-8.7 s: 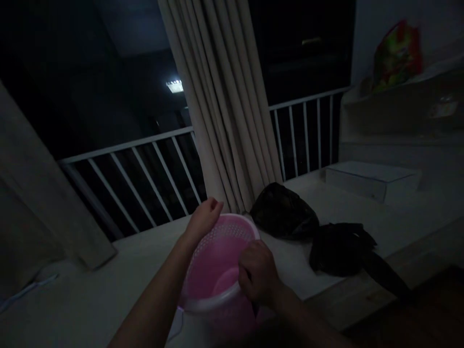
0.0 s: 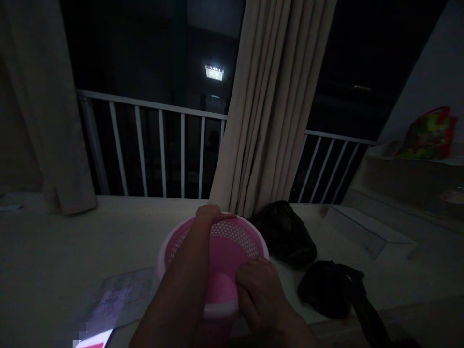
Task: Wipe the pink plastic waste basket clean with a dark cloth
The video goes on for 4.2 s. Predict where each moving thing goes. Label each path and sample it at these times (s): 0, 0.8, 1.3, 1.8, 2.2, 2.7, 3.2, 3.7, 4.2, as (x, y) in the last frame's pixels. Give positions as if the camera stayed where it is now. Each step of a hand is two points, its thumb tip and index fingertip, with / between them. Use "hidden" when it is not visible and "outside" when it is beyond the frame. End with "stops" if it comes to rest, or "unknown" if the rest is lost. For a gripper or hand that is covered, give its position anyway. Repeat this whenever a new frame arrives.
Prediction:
pink plastic waste basket: (216, 271) (210, 273) (210, 273) (211, 273) (210, 273) (208, 274) (208, 272) stops
right hand: (241, 285)/(243, 297) (240, 284)/(243, 296) (235, 293)/(237, 299) (234, 291)/(238, 299) (231, 288)/(238, 297) (232, 291)/(238, 300) (226, 293)/(232, 301) (221, 300)/(226, 304) (223, 299)/(225, 304)

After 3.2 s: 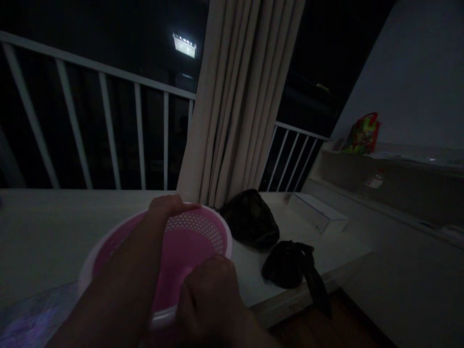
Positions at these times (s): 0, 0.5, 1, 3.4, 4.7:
pink plastic waste basket: (168, 271) (167, 269) (166, 268) (182, 266) (159, 269)
left hand: (199, 205)/(179, 208) (199, 205)/(179, 209) (199, 204)/(179, 209) (199, 203)/(180, 206) (189, 203)/(169, 207)
right hand: (181, 293)/(189, 300) (174, 303)/(181, 306) (175, 302)/(177, 308) (192, 284)/(191, 303) (184, 280)/(190, 287)

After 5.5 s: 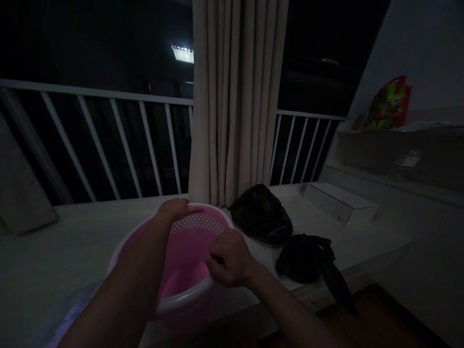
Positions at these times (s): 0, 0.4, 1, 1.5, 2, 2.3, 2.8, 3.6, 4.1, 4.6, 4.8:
dark cloth: (219, 261) (215, 267) (212, 271) (208, 275) (216, 278) (216, 279) (222, 254) (216, 278) (211, 276) (213, 272) (222, 262)
right hand: (205, 263)/(218, 269) (202, 270)/(213, 277) (188, 283)/(195, 291) (228, 220)/(224, 229) (203, 260)/(207, 275) (202, 264)/(210, 277) (207, 262)/(209, 272) (203, 265)/(205, 277) (198, 270)/(203, 285) (200, 267)/(204, 280) (194, 279)/(196, 287)

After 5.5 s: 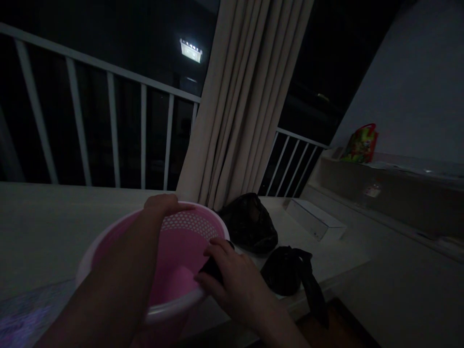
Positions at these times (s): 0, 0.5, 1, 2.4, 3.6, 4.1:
pink plastic waste basket: (164, 273) (163, 274) (160, 274) (154, 269) (151, 286) (159, 283)
dark cloth: (213, 269) (217, 267) (203, 289) hidden (196, 301) (195, 305)
left hand: (194, 208)/(176, 207) (195, 208)/(175, 207) (195, 206)/(176, 207) (193, 204)/(172, 207) (192, 209)/(169, 215) (192, 209)/(172, 211)
right hand: (198, 277)/(202, 258) (211, 257)/(213, 269) (195, 282)/(205, 289) (167, 288)/(177, 294) (186, 306)/(194, 304) (183, 304)/(188, 307)

